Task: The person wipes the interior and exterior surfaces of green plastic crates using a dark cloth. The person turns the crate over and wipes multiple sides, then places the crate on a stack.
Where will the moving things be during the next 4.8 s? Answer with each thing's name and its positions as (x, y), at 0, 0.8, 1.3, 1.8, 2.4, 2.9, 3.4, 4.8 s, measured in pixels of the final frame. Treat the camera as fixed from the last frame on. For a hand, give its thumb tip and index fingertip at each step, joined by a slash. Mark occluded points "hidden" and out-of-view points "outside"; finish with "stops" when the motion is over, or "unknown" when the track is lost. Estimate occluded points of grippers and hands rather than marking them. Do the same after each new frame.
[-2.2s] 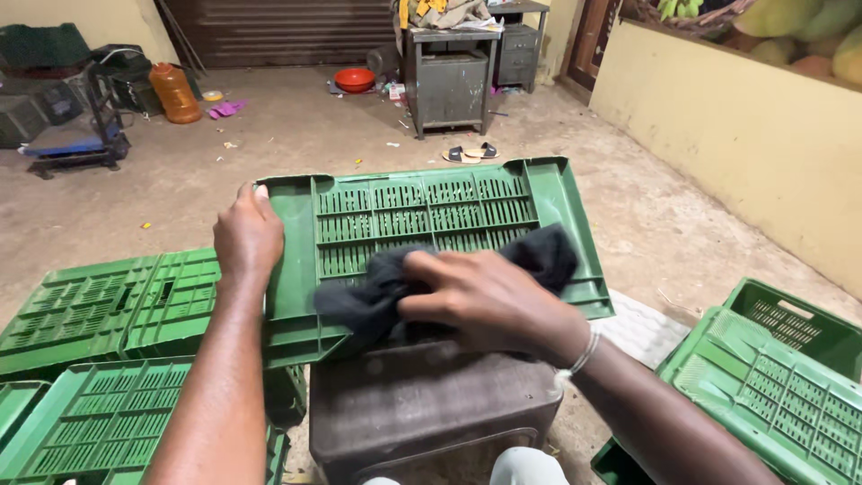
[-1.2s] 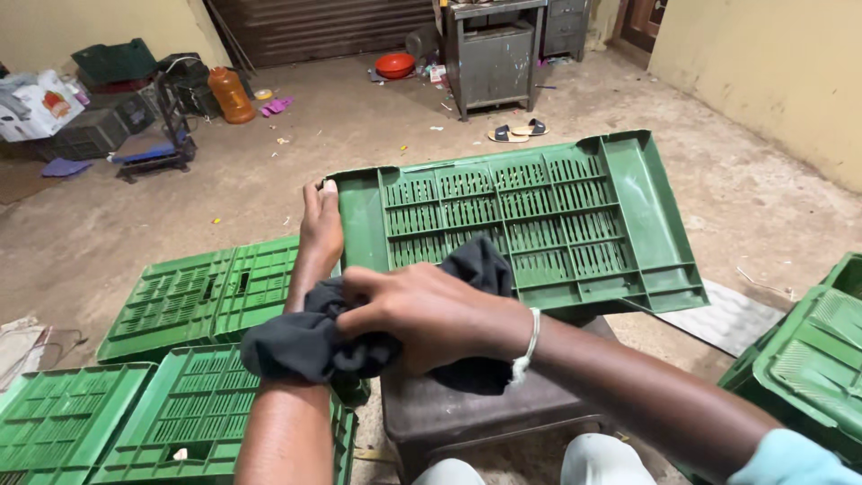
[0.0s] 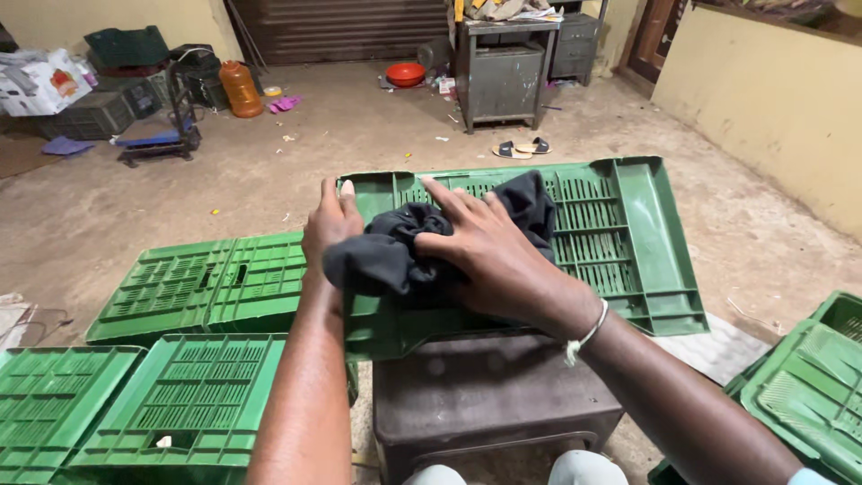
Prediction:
green plastic crate: (512, 253) (502, 254) (507, 251) (509, 252) (511, 255) (517, 256) (493, 253) (512, 244)
dark cloth: (428, 245) (506, 170) (517, 183) (534, 185) (521, 184) (480, 165) (607, 147) (441, 196)
right hand: (440, 295)/(411, 246) (519, 207)/(507, 174) (467, 234)/(500, 184) (530, 194)/(593, 133) (535, 193)/(558, 167) (478, 166)/(513, 153) (628, 138)/(652, 142) (452, 208)/(477, 186)

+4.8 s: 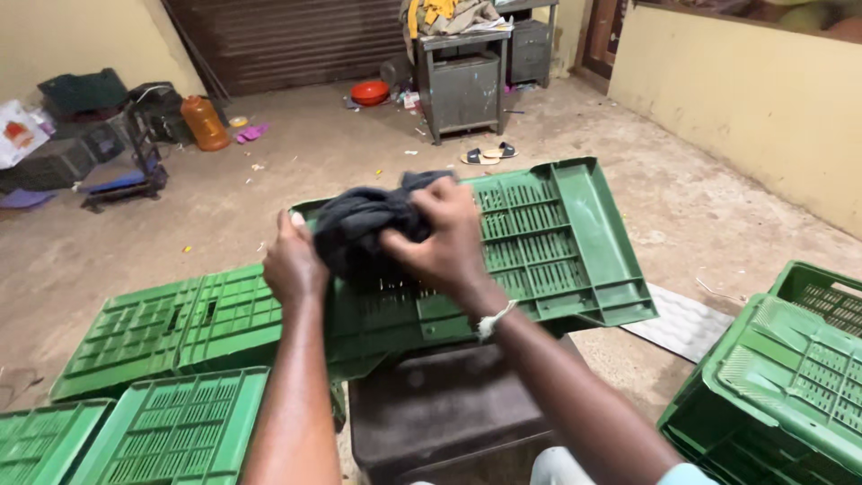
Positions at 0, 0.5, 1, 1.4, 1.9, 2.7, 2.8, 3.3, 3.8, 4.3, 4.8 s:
green plastic crate: (465, 263) (451, 280) (456, 275) (460, 269) (463, 270) (453, 268) (451, 268) (456, 267) (464, 268) (459, 273) (464, 265)
dark cloth: (377, 229) (528, 211) (518, 214) (523, 209) (368, 266) (479, 268) (472, 267) (540, 272) (428, 316) (570, 295) (380, 342)
right hand: (389, 239)/(411, 215) (550, 206)/(578, 168) (504, 228)/(508, 191) (502, 244)/(515, 192) (377, 295)/(355, 256) (474, 297)/(448, 269) (462, 295)/(441, 266) (529, 297)/(528, 257) (426, 346)/(423, 315) (557, 312)/(562, 283) (396, 359)/(380, 337)

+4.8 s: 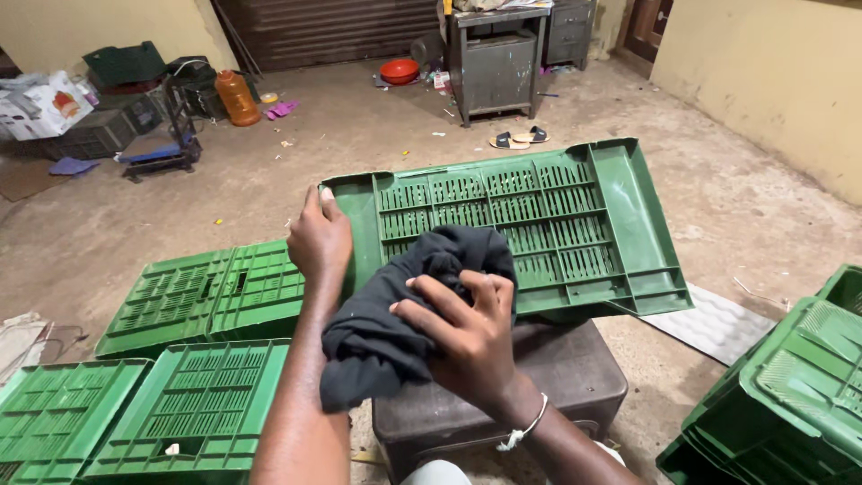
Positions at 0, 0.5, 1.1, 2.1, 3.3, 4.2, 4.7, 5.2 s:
green plastic crate: (496, 240) (493, 250) (495, 273) (497, 300) (499, 309) (487, 330) (486, 318) (481, 245)
dark cloth: (411, 310) (626, 232) (734, 235) (763, 226) (809, 281) (517, 211) (503, 217) (446, 289)
left hand: (330, 193)/(321, 187) (329, 198)/(315, 191) (331, 190)/(324, 182) (328, 225)/(299, 221) (431, 375)/(384, 359) (402, 381)/(339, 353) (339, 423)/(394, 363) (349, 340)/(389, 294)
right hand: (427, 328)/(411, 305) (609, 228)/(628, 198) (720, 250)/(770, 211) (767, 221)/(763, 189) (796, 283)/(786, 248) (537, 218)/(553, 172) (523, 211)/(540, 147) (466, 337)/(446, 258)

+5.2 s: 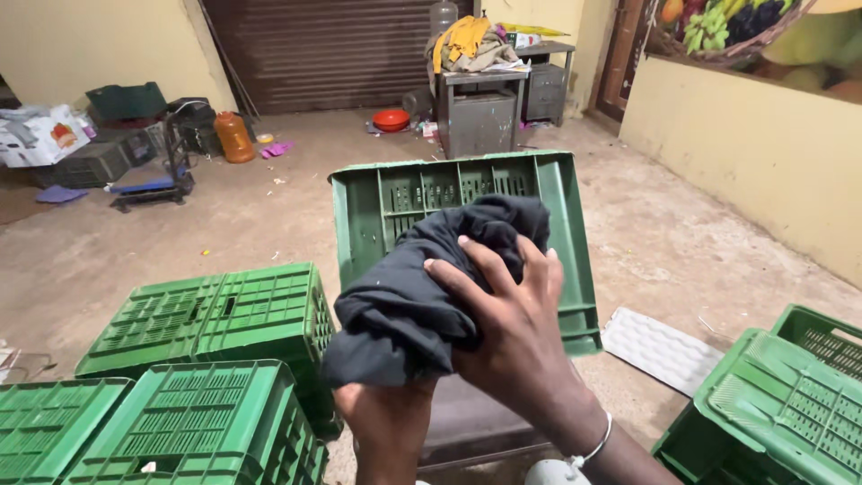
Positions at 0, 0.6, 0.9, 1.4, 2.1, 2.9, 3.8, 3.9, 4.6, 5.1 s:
green plastic crate: (461, 263) (458, 259) (464, 258) (461, 242) (477, 252) (475, 247) (464, 236) (470, 239) (450, 238) (461, 239)
dark cloth: (428, 290) (422, 290) (508, 263) (465, 261) (440, 155) (356, 165) (361, 321) (366, 320) (497, 301) (461, 318)
left hand: (340, 343)/(378, 303) (339, 339)/(382, 300) (356, 334)/(394, 310) (403, 305)/(414, 279) (358, 324)/(417, 292) (341, 341)/(406, 291) (344, 330)/(384, 290) (341, 325)/(381, 292) (327, 319)/(379, 279) (326, 327)/(386, 286)
right hand: (444, 334)/(430, 261) (466, 304)/(458, 235) (527, 262)/(535, 213) (458, 320)/(450, 211) (437, 177)/(463, 129) (359, 166)/(348, 122) (409, 336)/(366, 302) (421, 342)/(381, 306) (526, 314)/(523, 273) (513, 335)/(497, 299)

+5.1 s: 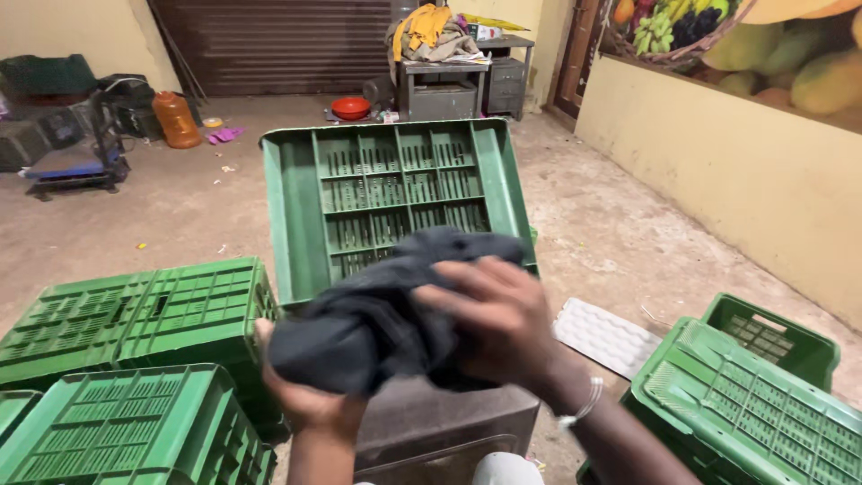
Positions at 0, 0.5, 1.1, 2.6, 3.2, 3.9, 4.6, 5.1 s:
green plastic crate: (399, 229) (380, 235) (395, 253) (402, 240) (394, 237) (399, 234) (395, 242) (390, 260)
dark cloth: (393, 313) (467, 299) (492, 142) (503, 181) (487, 202) (483, 250) (462, 218) (371, 204)
left hand: (249, 327)/(319, 280) (389, 306)/(406, 289) (406, 317)/(430, 294) (426, 299)/(434, 278) (415, 294)/(428, 277) (424, 304)/(444, 280) (406, 308)/(432, 287) (413, 327)/(412, 320)
right hand: (448, 328)/(430, 292) (504, 302)/(511, 272) (491, 162)/(532, 141) (495, 158)/(526, 141) (479, 182)/(516, 153) (497, 270)/(521, 245) (499, 232)/(490, 190) (426, 212)/(396, 163)

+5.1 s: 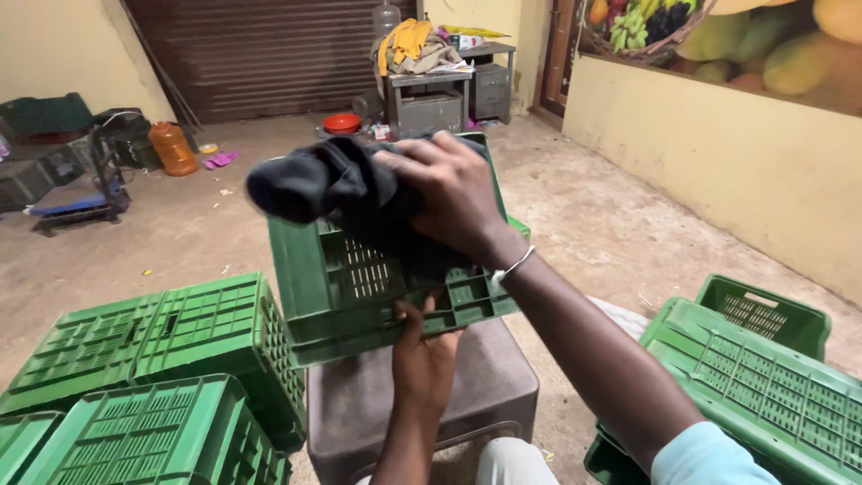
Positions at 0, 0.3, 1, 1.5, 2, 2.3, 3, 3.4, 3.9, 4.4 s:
green plastic crate: (388, 249) (392, 253) (390, 247) (401, 251) (409, 254) (409, 254) (406, 248) (403, 252) (406, 257) (404, 260)
dark cloth: (366, 195) (418, 157) (389, 191) (350, 180) (387, 253) (389, 259) (431, 260) (431, 269) (426, 277) (433, 277)
left hand: (413, 309)/(411, 303) (408, 310)/(411, 301) (411, 299)/(415, 268) (422, 312)/(429, 283) (441, 323)/(443, 290) (425, 317)/(445, 293) (431, 328)/(438, 299) (429, 325)/(441, 298) (398, 324)/(432, 290) (421, 333)/(432, 309)
right hand: (416, 201)/(386, 157) (449, 168)/(435, 125) (386, 228)/(354, 190) (378, 209)/(354, 151) (425, 270)/(403, 217) (388, 329)/(407, 242) (444, 249)/(466, 199) (438, 262)/(434, 229) (397, 309)/(438, 251) (423, 299)/(470, 227)

